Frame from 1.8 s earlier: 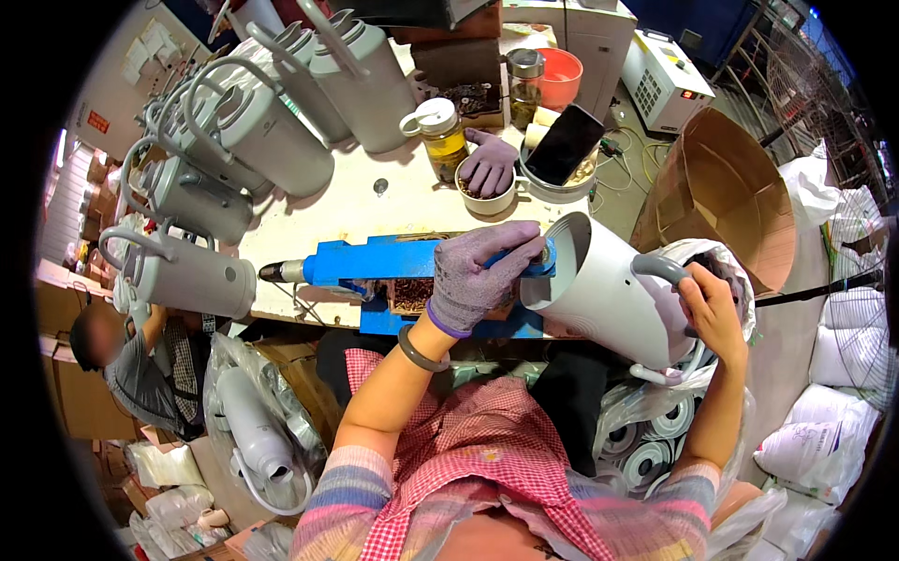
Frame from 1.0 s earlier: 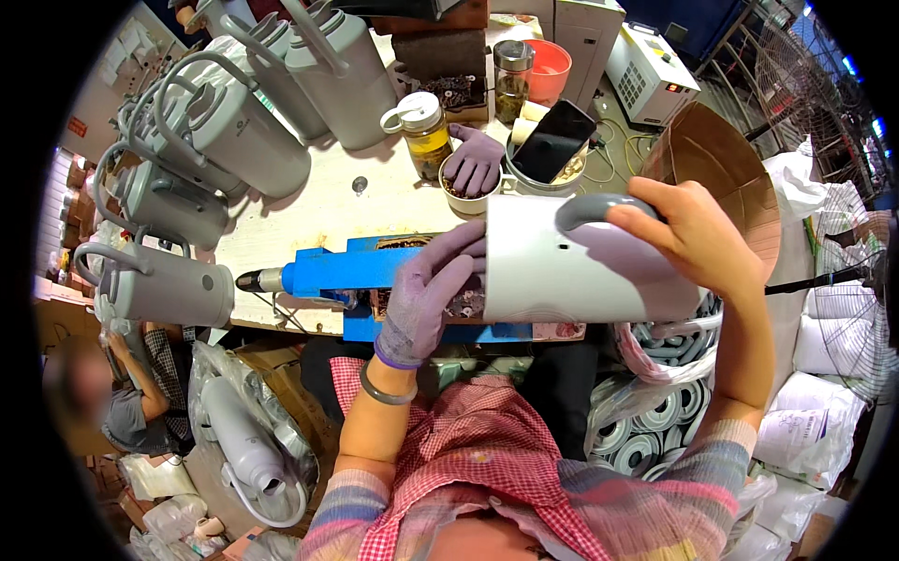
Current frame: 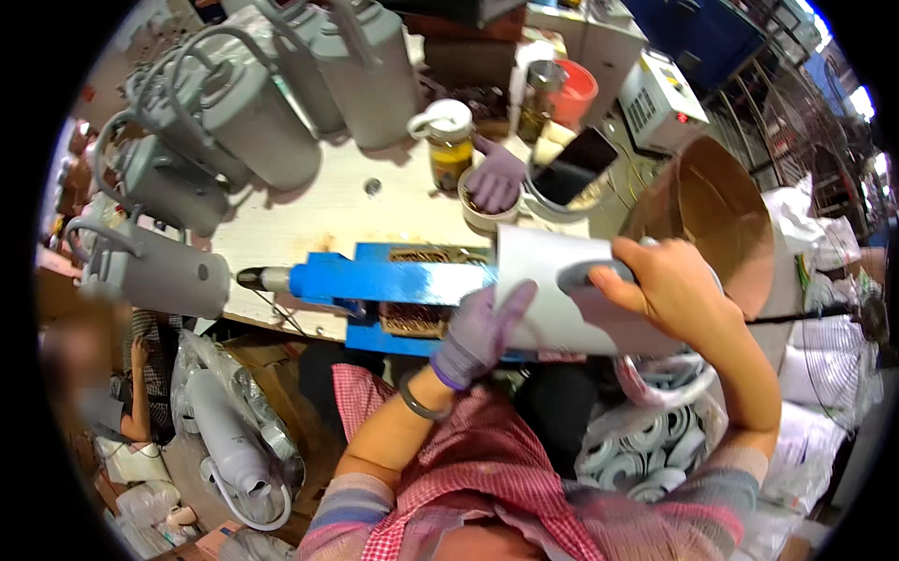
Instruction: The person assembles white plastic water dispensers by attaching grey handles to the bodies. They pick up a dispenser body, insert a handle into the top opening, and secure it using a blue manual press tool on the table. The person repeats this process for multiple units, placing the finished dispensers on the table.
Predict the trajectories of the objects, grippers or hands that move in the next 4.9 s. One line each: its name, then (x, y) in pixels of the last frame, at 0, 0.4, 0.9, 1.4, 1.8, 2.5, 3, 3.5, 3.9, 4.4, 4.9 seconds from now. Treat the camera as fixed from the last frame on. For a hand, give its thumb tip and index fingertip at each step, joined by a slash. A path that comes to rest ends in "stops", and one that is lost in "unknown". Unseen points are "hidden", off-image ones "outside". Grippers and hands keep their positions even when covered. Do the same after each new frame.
light grey flask body with dark side handle: (583, 297) (586, 296) (587, 278) (606, 464) (496, 421) (453, 387) (394, 402) (301, 415) (277, 386) (224, 384) (275, 385)
round grey base cap: hidden hidden hidden hidden hidden (595, 401) (574, 350) (450, 330) (397, 297) (315, 282) (383, 311)
left hand: (529, 280)/(539, 287) (534, 286)/(537, 289) (510, 298)/(513, 271) (546, 442)/(561, 413) (436, 409)/(437, 390) (339, 403)/(354, 385) (232, 445)/(242, 422) (200, 472)/(176, 462) (183, 448)/(188, 426) (178, 459)/(169, 449) (186, 445)/(180, 429)
right hand: (594, 278)/(632, 273) (591, 277)/(627, 270) (612, 251)/(637, 259) (729, 402)/(710, 389) (622, 438)/(640, 416) (581, 513)/(630, 485) (539, 495)/(552, 451) (547, 430)/(451, 295) (379, 474)/(343, 377) (249, 310)/(239, 254) (328, 231)/(274, 207)

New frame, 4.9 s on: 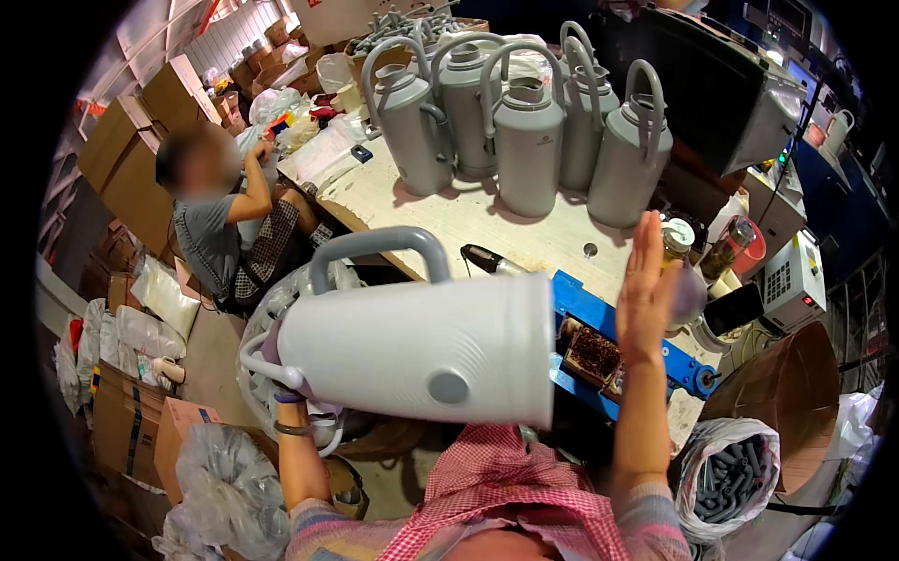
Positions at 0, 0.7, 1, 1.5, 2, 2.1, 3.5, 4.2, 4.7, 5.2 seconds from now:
light grey flask body with dark side handle: (410, 348) (361, 199) (386, 175) stops
light grey flask body with carrying loop: (528, 151) (528, 151) (528, 151) (546, 150) (774, 348) (810, 378) (725, 456) stops
round grey base cap: (532, 349) (404, 259) (411, 236) (408, 224) stops
left hand: (291, 333)/(291, 318) (329, 130)/(314, 124) (360, 107)/(348, 107) (327, 217)/(320, 198) (597, 386)/(611, 346) (613, 385)/(622, 368) (708, 373)/(711, 359) (647, 371)/(669, 342) (703, 372)/(710, 357) (710, 377)/(715, 362)
right hand: (648, 269)/(590, 227) (603, 304)/(597, 275) (575, 164)/(577, 143) (592, 104)/(612, 103) (830, 460)/(842, 415) (821, 488)/(834, 451) (741, 538)/(744, 520) (747, 530)/(749, 514) (739, 538)/(742, 522) (742, 537)/(745, 521)

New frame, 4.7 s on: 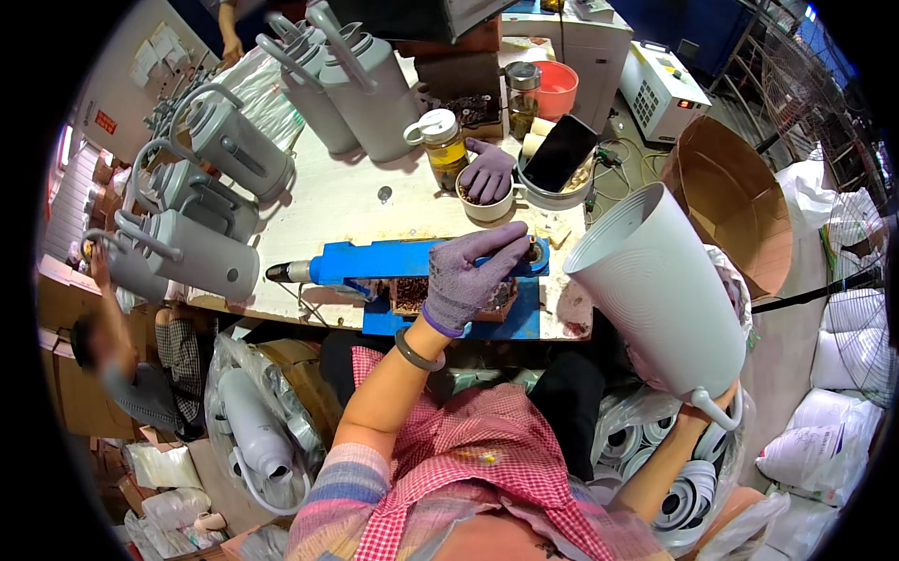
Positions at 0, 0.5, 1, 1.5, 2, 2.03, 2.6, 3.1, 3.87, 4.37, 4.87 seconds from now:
light grey flask body with carrying loop: (660, 292) (664, 297) (602, 269) (464, 270) (464, 274) (464, 274) (470, 273) (455, 277) (640, 285) (649, 285) (592, 273)
left hand: (518, 249)/(517, 229) (533, 249)/(532, 229) (476, 284)/(483, 262) (363, 300)/(367, 296) (360, 309)/(359, 296) (359, 309)/(358, 294) (364, 307)/(365, 297) (348, 313)/(350, 300) (498, 344)/(494, 288) (541, 264)/(549, 244) (473, 277)/(481, 255)
right hand: (735, 377)/(727, 359) (738, 374)/(731, 355) (743, 279)/(725, 256) (608, 265)/(599, 243) (606, 269)/(599, 243) (605, 270)/(598, 243) (610, 271)/(603, 243) (601, 273)/(593, 245) (738, 279)/(720, 256) (747, 296)/(732, 270) (727, 281)/(712, 256)

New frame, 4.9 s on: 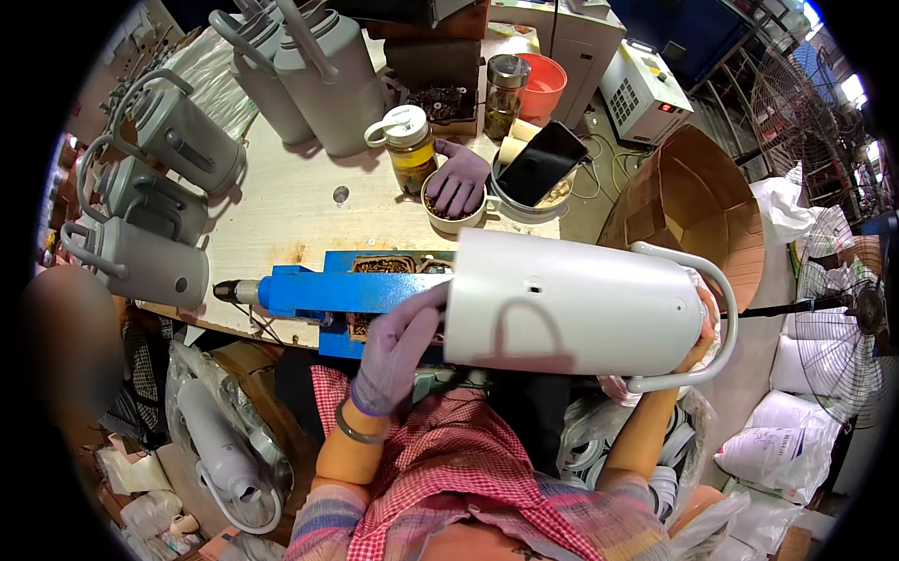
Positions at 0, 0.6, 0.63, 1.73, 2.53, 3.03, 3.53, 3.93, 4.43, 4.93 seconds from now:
light grey flask body with carrying loop: (569, 306) (438, 294) (437, 294) (428, 291) (415, 286) (409, 278) (414, 273) (425, 280) (420, 297) (397, 306)
dark grey plastic handle: hidden hidden hidden hidden hidden (679, 349) (709, 338) (710, 343) (423, 188) (411, 234)
left hand: (440, 319)/(448, 290) (304, 312)/(321, 307) (305, 312)/(321, 307) (302, 314)/(312, 297) (297, 309)/(303, 287) (295, 305)/(298, 282) (300, 300)/(294, 275) (317, 303)/(312, 283) (340, 301)/(338, 285) (347, 308)/(346, 292)
right hand: (708, 319)/(694, 289) (592, 301)/(582, 269) (591, 300)/(581, 269) (581, 297)/(572, 263) (620, 290)/(640, 301) (661, 363)/(673, 346) (695, 346)/(693, 344) (699, 356)/(701, 359) (454, 200)/(454, 219) (425, 246)/(444, 241)

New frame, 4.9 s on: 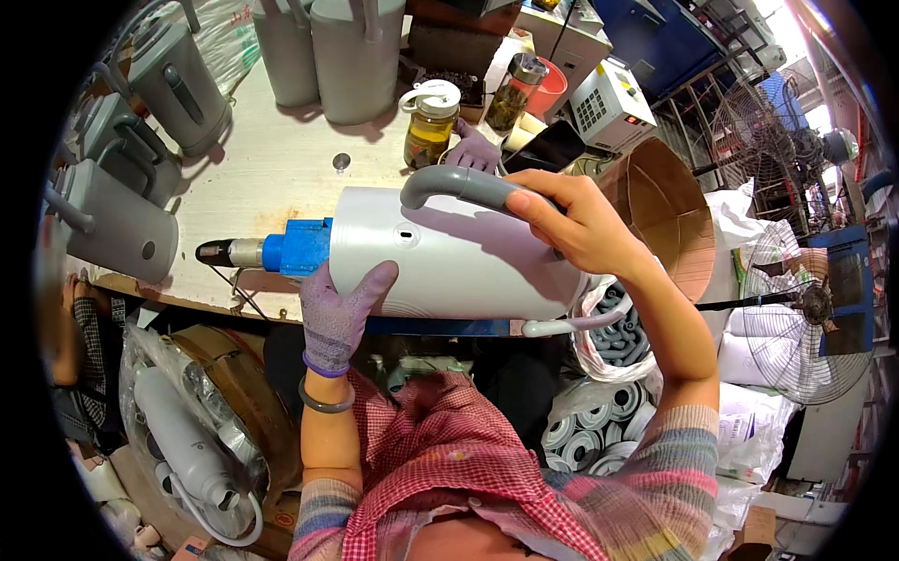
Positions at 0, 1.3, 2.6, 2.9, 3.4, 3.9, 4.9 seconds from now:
light grey flask body with carrying loop: (452, 261) (594, 284) (607, 285) (605, 303) (610, 305) (606, 303) (618, 285)
dark grey plastic handle: (485, 189) (659, 235) (665, 269) (668, 283) (664, 286) (659, 290) (670, 258)
left hand: (390, 265)/(376, 252) (410, 274)/(401, 261) (472, 299)/(472, 271) (444, 290)/(439, 279) (435, 287)/(425, 277) (499, 296)/(503, 271) (524, 253)/(551, 220)
right hand: (510, 198)/(506, 201) (647, 240)/(645, 231) (657, 278)/(656, 267) (658, 290)/(658, 280) (656, 295)/(657, 285) (650, 297)/(652, 288) (672, 261)/(667, 260)

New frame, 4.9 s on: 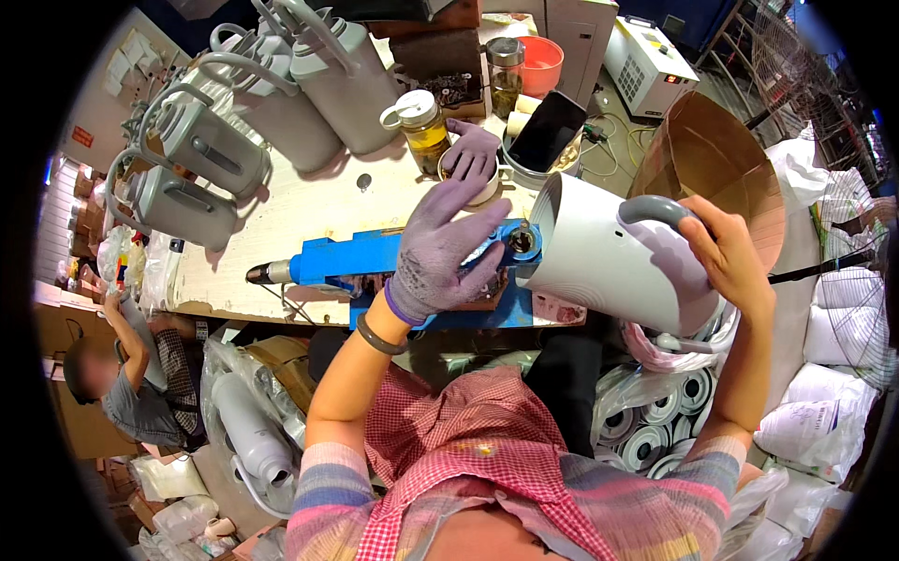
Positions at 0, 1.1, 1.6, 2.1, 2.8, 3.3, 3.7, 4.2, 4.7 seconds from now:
light grey flask body with carrying loop: (618, 259) (556, 247) (546, 245) (535, 239) (555, 254) (660, 473) (515, 406) (418, 336) (390, 406)
dark grey plastic handle: (680, 219) (573, 195) (570, 217) (574, 227) (571, 207) (720, 397) (519, 292) (340, 233) (318, 338)
round grey base cap: hidden hidden hidden hidden hidden hidden (668, 479) (544, 465) (502, 362)
left hand: (490, 239)/(501, 200) (486, 244)/(496, 253) (496, 255)/(501, 255) (498, 260)/(508, 254) (488, 264)/(497, 245) (559, 417)/(573, 389) (413, 379)/(410, 350) (291, 384)/(298, 357) (324, 450)/(311, 437)
right hand: (679, 222)/(680, 222) (553, 194)/(586, 200) (552, 221)/(590, 218) (559, 240)/(593, 224) (555, 207)/(576, 203) (743, 420)/(733, 405) (668, 485)/(700, 472) (569, 461)/(575, 439) (512, 425)/(523, 365)

